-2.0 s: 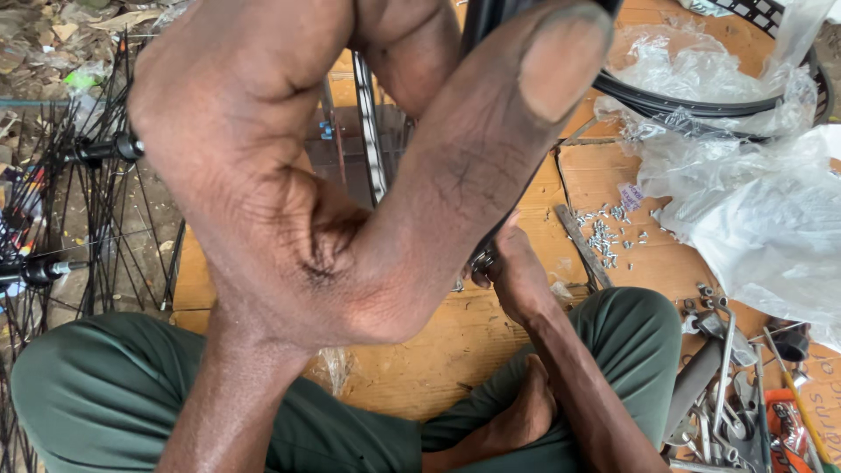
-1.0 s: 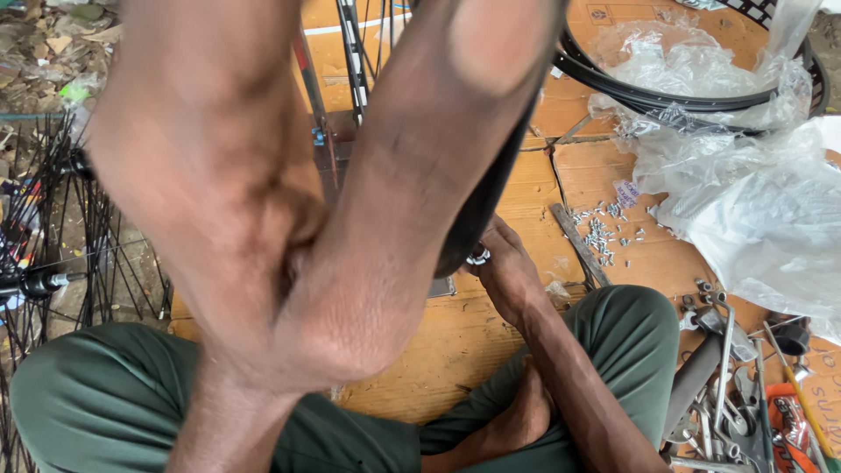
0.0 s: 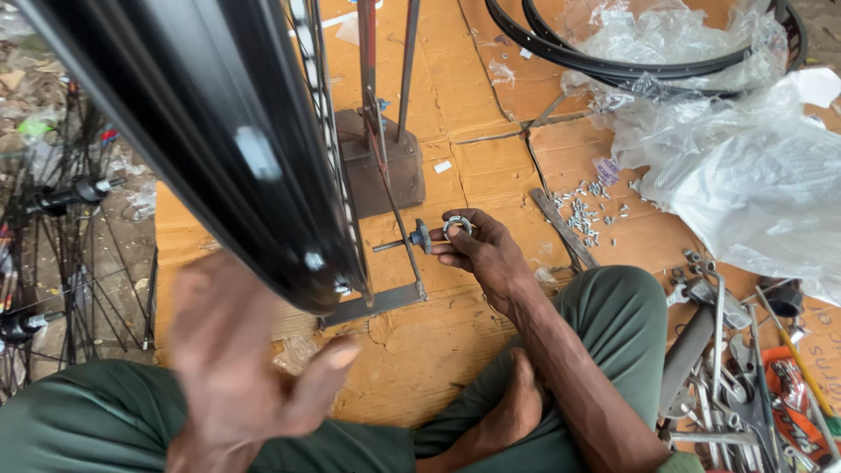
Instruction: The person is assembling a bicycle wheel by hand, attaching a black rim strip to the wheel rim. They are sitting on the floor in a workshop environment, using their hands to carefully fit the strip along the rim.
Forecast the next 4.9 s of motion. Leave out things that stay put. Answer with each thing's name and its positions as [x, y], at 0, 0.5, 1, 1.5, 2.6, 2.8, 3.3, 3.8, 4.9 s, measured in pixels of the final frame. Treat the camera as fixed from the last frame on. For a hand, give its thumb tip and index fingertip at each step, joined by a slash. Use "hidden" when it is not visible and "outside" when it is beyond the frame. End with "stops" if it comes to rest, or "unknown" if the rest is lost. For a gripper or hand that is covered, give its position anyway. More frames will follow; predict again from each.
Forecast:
black spoked bicycle wheel: [250, 131] [278, 140] [354, 151] [287, 148] [223, 149] [214, 163] [220, 160] [220, 151] [229, 135]
round silver spoke wrench: [457, 227] [453, 214] [446, 221] [435, 227] [460, 214] [460, 212] [466, 213] [459, 205] [472, 184]
left hand: [354, 322]/[323, 259] [236, 275]/[276, 239] [353, 335]/[318, 254] [371, 295]/[340, 271] [345, 303]/[337, 290] [342, 305]/[331, 282] [338, 316]/[300, 278] [347, 297]/[336, 280] [358, 289]/[350, 285]
right hand: [453, 227]/[444, 220] [469, 205]/[459, 215] [436, 250]/[449, 199] [432, 254]/[448, 196] [443, 241]/[451, 190] [443, 242]/[451, 193] [448, 241]/[459, 197] [453, 236]/[459, 184] [454, 198]/[473, 165]

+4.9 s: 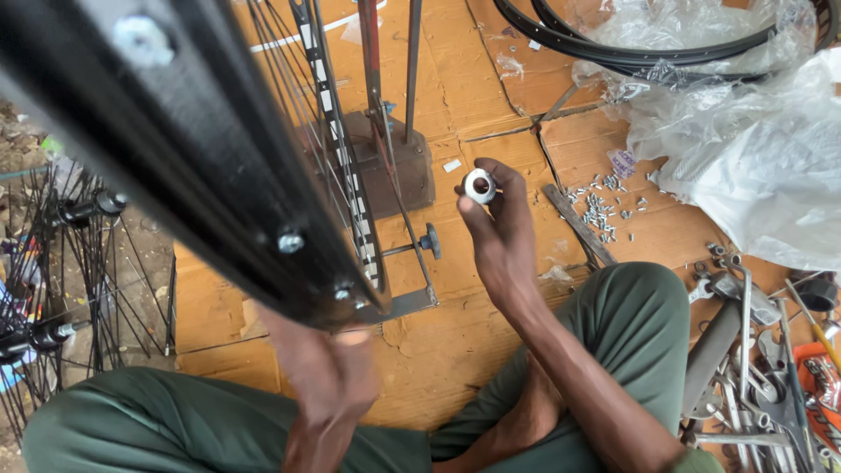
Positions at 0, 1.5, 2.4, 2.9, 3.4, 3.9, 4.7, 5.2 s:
black spoked bicycle wheel: [230, 151] [213, 100] [224, 92] [237, 49] outside [277, 4] [322, 35] outside
round silver spoke wrench: [480, 185] [415, 124] [401, 146] [372, 147] hidden hidden hidden outside
left hand: [364, 300]/[356, 295] [346, 223]/[327, 199] [345, 229]/[342, 219] [342, 214]/[326, 209] [280, 105]/[240, 83] outside outside outside
right hand: [461, 200]/[480, 165] [406, 155]/[409, 106] [399, 178]/[390, 121] [379, 179]/[362, 113] [316, 73]/outside outside outside outside

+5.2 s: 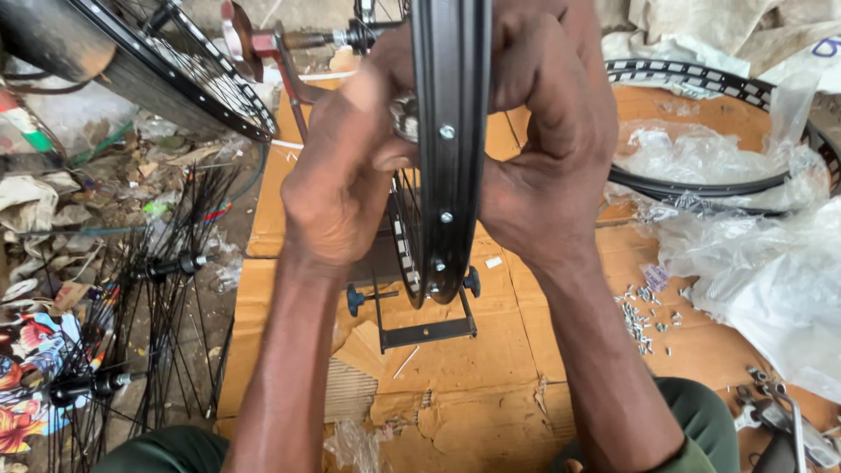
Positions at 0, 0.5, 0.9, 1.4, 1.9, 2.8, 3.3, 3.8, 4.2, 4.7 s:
black spoked bicycle wheel: [444, 118] [452, 173] [440, 139] [435, 115] [438, 73] [465, 148] [460, 153] [449, 144] [447, 137] [435, 127]
round silver spoke wrench: [407, 118] [411, 108] [414, 100] hidden hidden [409, 74] [413, 97] [419, 129] [418, 143] [499, 107]
left hand: [354, 72]/[441, 59] [408, 88]/[447, 104] [440, 262]/[430, 229] [434, 161]/[404, 100] [443, 111]/[418, 43] [407, 132]/[385, 78] [393, 151]/[400, 103] [383, 118]/[458, 115] [356, 169]/[378, 144] [431, 229]/[414, 180]
right hand: [390, 140]/[489, 112] [446, 138]/[457, 84] [413, 114]/[433, 69] [462, 134]/[473, 95] [457, 72]/[474, 10] [406, 116]/[417, 98] [428, 131]/[459, 74] [425, 187]/[447, 96] [407, 173]/[466, 124] [467, 149]/[499, 90]

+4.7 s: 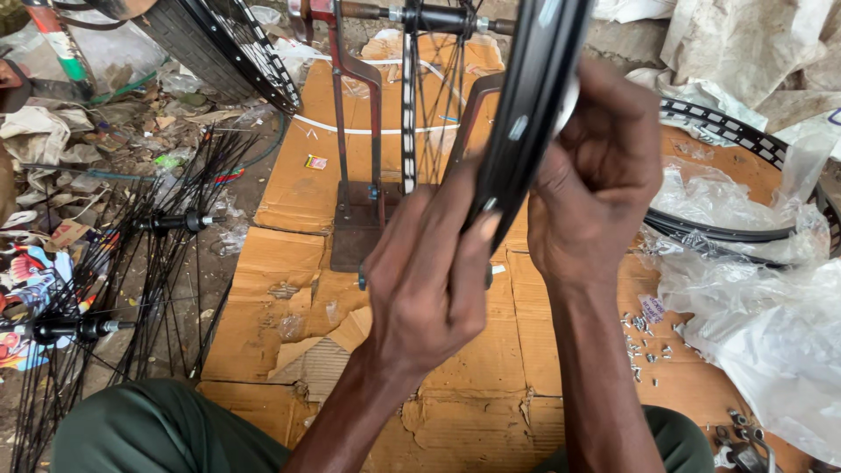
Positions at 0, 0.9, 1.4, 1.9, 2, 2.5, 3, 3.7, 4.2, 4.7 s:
black spoked bicycle wheel: [499, 112] [505, 66] [509, 56] [508, 63] [509, 55] [508, 58] [512, 90] [528, 148] [517, 113] [516, 98]
round silver spoke wrench: [565, 102] [515, 124] [492, 134] [490, 93] [489, 77] [514, 88] hidden hidden [497, 64] [490, 72]
left hand: [475, 213]/[467, 162] [493, 204]/[476, 138] [479, 233]/[472, 178] [497, 202]/[445, 136] [510, 193]/[432, 122] [502, 232]/[472, 224] [529, 138]/[496, 161] outside/[514, 57] [460, 17]/[517, 37] [412, 20]/[512, 59]
right hand: [524, 140]/[568, 86] [514, 121]/[547, 63] [531, 160]/[541, 107] [491, 135]/[497, 76] [489, 113]/[497, 58] [535, 100]/[518, 67] [507, 54]/[514, 34] [553, 49]/[564, 28] [475, 89]/[559, 36] [461, 84]/[538, 67]

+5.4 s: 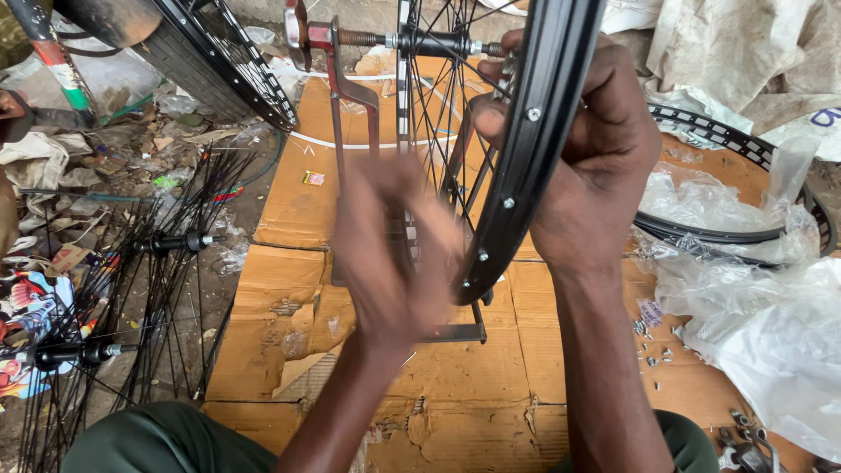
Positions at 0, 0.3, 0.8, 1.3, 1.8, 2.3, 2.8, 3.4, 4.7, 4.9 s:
black spoked bicycle wheel: [506, 131] [509, 129] [510, 125] [506, 134] [513, 172] [517, 165] [510, 154] [511, 149] [503, 92] [508, 93]
round silver spoke wrench: [507, 76] hidden hidden hidden hidden hidden hidden [499, 118] [510, 43] [507, 48]
left hand: [429, 196]/[425, 172] [498, 233]/[484, 200] [529, 140]/[492, 71] [509, 143]/[493, 83] [487, 70]/[530, 66] [489, 71]/[535, 108] [486, 86]/[532, 106] [464, 106]/[520, 127] [544, 87]/[504, 10] [553, 73]/[522, 5]
right hand: [483, 116]/[534, 104] [530, 130]/[574, 83] [536, 117]/[519, 102] [502, 99]/[531, 79] [519, 133]/[540, 87] [491, 151]/[513, 103] [497, 154]/[524, 74] [477, 178]/[507, 70] [520, 69]/[533, 32] [514, 69]/[534, 21]

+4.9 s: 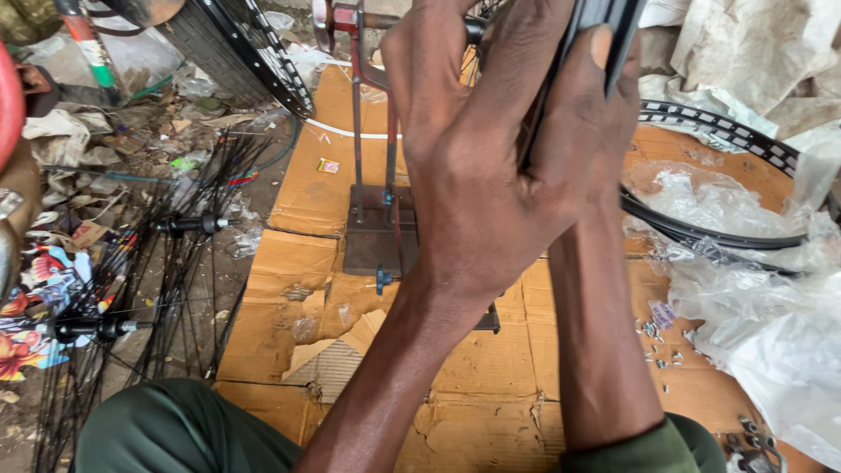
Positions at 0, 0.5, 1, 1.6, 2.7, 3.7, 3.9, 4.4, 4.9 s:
black spoked bicycle wheel: [545, 79] [546, 106] [551, 141] [551, 128] [539, 151] [488, 187] [454, 186] [425, 189] [442, 196]
round silver spoke wrench: [541, 36] [534, 51] [544, 93] hidden hidden [539, 252] [531, 270] [540, 274] [531, 275]
left hand: [593, 59]/outside [578, 81]/[530, 33] [509, 49]/[569, 43] [517, 72]/[583, 72] [522, 112]/[563, 95] [394, 221]/[421, 221] [399, 234]/[412, 238] [462, 293]/[426, 281] [465, 279]/[433, 265]
right hand: [548, 57]/[572, 8] [534, 65]/[580, 89] [526, 118]/[568, 53] [508, 135]/[549, 56] [496, 161]/[541, 95] [523, 273]/[547, 230] [513, 286]/[527, 249] [549, 279]/[533, 257] [537, 277]/[522, 260]

